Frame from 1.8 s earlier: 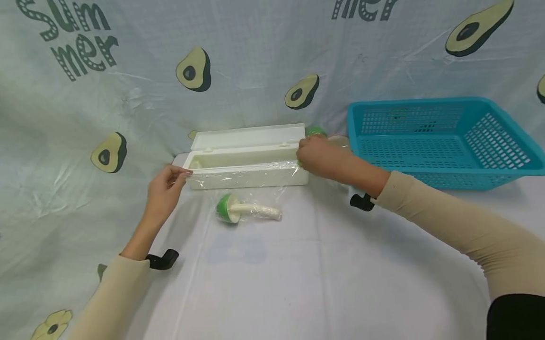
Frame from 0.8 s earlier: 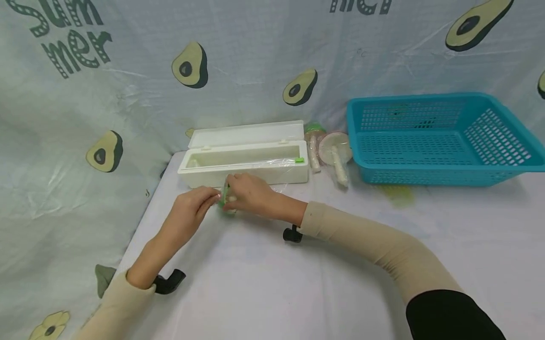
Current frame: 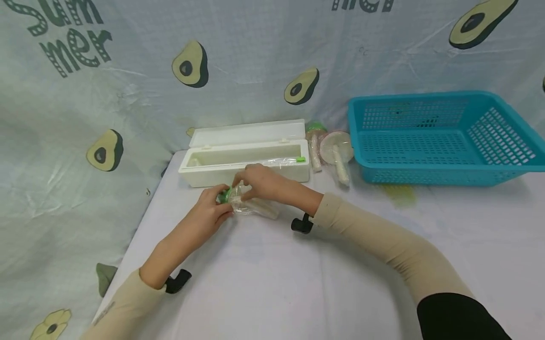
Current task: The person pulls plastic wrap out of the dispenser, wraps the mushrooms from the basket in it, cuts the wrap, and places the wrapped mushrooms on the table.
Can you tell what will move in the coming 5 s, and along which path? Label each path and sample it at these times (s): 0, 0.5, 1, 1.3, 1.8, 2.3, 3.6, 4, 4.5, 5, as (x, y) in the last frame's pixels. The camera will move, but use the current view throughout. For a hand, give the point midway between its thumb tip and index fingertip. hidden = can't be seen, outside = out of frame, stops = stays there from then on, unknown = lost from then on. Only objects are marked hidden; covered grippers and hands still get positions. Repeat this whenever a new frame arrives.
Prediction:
green-capped toy mushroom: (243, 203) (244, 204) (246, 201) (246, 202) (236, 206) (231, 207) (236, 202) (232, 202) (231, 199) (237, 197)
clear plastic wrap sheet: (244, 200) (245, 203) (246, 200) (247, 201) (250, 188) (245, 193) stops
left hand: (229, 214) (232, 213) (233, 209) (234, 195) (226, 204) (221, 198) (235, 189) (224, 202) (225, 200) (232, 193)
right hand: (233, 195) (236, 195) (239, 193) (240, 190) (264, 171) (260, 165) (252, 212) (253, 203) (249, 193) (247, 196)

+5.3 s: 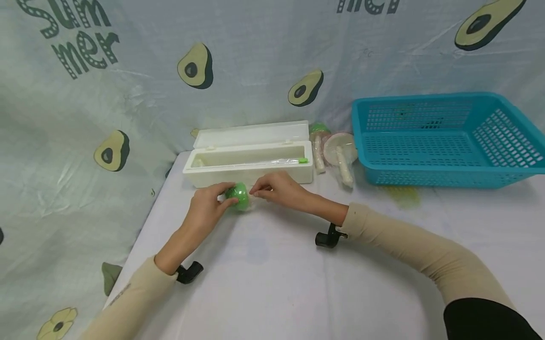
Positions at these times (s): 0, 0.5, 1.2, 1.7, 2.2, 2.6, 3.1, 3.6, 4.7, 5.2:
green-capped toy mushroom: (238, 196) (245, 194) (251, 195) (258, 194) (254, 198) (260, 197) (261, 200) (271, 201) (273, 200) (295, 194)
clear plastic wrap sheet: (244, 195) (251, 194) (255, 196) (262, 195) (258, 198) (266, 199) (266, 202) (276, 199) (279, 197) (299, 193)
left hand: (233, 193) (239, 197) (253, 192) (254, 195) (250, 199) (259, 196) (256, 197) (258, 202) (254, 199) (276, 192)
right hand: (249, 194) (255, 193) (256, 194) (262, 192) (259, 196) (262, 188) (261, 192) (283, 193) (303, 200) (325, 196)

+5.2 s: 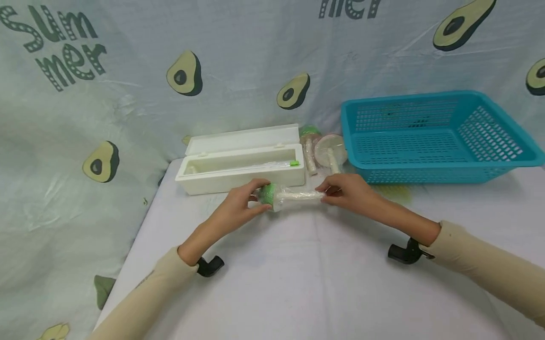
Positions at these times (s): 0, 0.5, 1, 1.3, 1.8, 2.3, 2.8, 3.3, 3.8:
green-capped toy mushroom: (287, 196) (324, 204) (355, 203) (361, 203) (333, 205) (324, 203) stops
clear plastic wrap sheet: (291, 195) (328, 204) (360, 202) (367, 200) (338, 204) (330, 201) (331, 198) stops
left hand: (268, 195) (305, 199) (336, 198) (341, 200) (316, 204) (307, 204) (305, 201) stops
right hand: (316, 197) (354, 215) (384, 213) (388, 207) (364, 206) (352, 206) (351, 204) stops

